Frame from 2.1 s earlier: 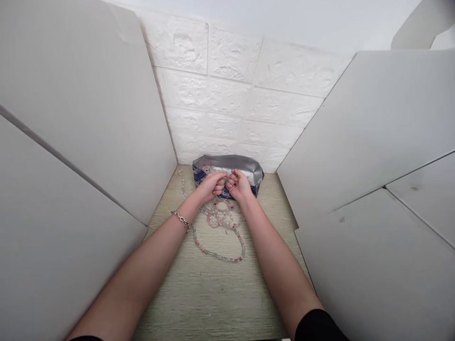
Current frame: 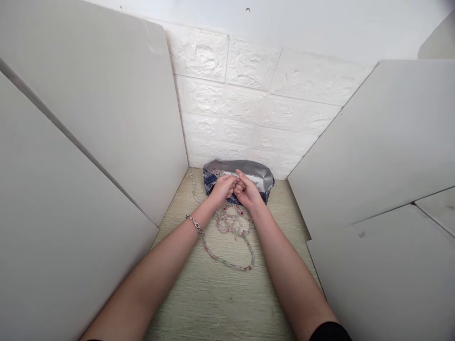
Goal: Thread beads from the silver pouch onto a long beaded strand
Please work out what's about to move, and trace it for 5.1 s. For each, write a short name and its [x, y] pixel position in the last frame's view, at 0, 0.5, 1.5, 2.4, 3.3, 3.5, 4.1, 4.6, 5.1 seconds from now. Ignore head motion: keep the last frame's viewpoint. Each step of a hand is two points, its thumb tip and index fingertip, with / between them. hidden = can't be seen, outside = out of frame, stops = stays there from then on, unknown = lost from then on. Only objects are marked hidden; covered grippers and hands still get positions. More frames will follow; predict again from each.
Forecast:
right hand: [239, 175]/[237, 171] [240, 176]/[238, 172] [238, 176]/[237, 174] [239, 176]/[234, 177] [240, 169]/[240, 175] [244, 174]/[245, 171] [247, 178]/[247, 177] [243, 180]/[245, 176] [245, 174]/[243, 176]

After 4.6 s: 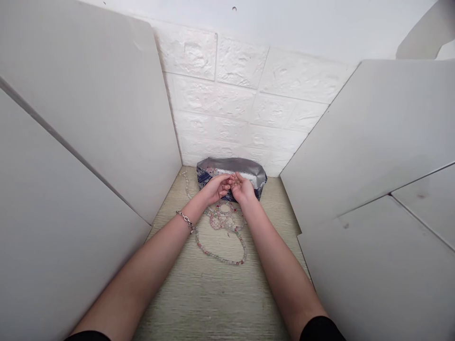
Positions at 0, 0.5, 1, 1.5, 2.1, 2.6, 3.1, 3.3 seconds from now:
right hand: [237, 177]/[238, 173] [238, 172]/[236, 174] [238, 170]/[235, 172] [235, 171]/[233, 172] [232, 173]/[231, 174] [245, 170]/[244, 170] [253, 163]/[250, 160] [252, 164]/[250, 162]

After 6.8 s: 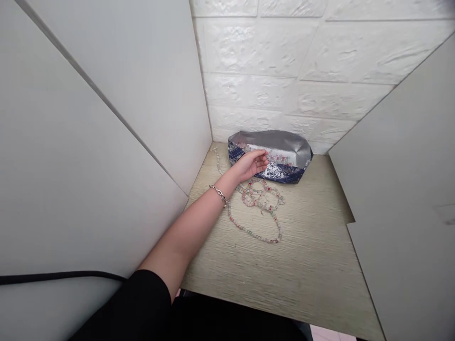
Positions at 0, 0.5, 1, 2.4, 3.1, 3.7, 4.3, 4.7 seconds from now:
left hand: [264, 152]/[266, 154] [262, 150]/[264, 150] [274, 140]/[275, 143] [260, 156]/[257, 158] [263, 151]/[260, 155] stops

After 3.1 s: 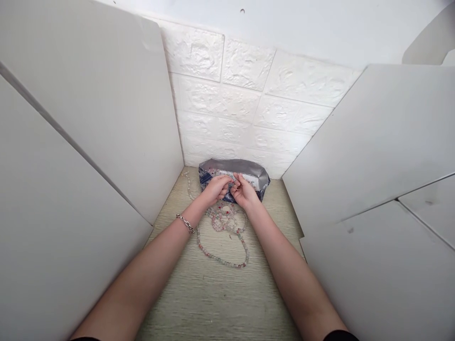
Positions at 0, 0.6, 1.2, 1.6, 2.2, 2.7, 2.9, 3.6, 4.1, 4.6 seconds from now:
right hand: [239, 174]/[235, 174] [234, 176]/[232, 176] [235, 177]/[231, 175] [234, 177]/[230, 175] [234, 177]/[231, 174] [234, 177]/[231, 174] [233, 177]/[230, 175] [232, 177]/[227, 182] [233, 178]/[234, 188] [235, 176]/[227, 178]

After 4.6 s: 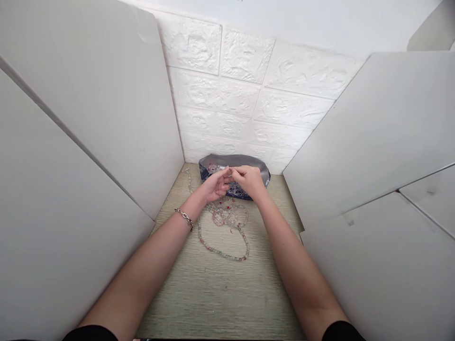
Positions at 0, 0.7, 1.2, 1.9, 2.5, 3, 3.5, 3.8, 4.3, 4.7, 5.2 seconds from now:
left hand: [229, 168]/[235, 172] [234, 180]/[234, 184] [233, 179]/[241, 182] [236, 176]/[237, 179] [236, 175]/[232, 180] [236, 177]/[235, 181] [235, 176]/[235, 181] [236, 176]/[233, 182] [234, 173]/[231, 183] [234, 171]/[235, 174] [237, 176]/[235, 180]
right hand: [234, 171]/[227, 173] [300, 132]/[282, 132] [251, 159]/[243, 164] [238, 172]/[235, 169] [240, 172]/[238, 172] [239, 171]/[238, 173] [238, 172]/[236, 173] [237, 171]/[236, 173] [234, 172]/[232, 175] [236, 169]/[232, 172] [294, 138]/[284, 143]

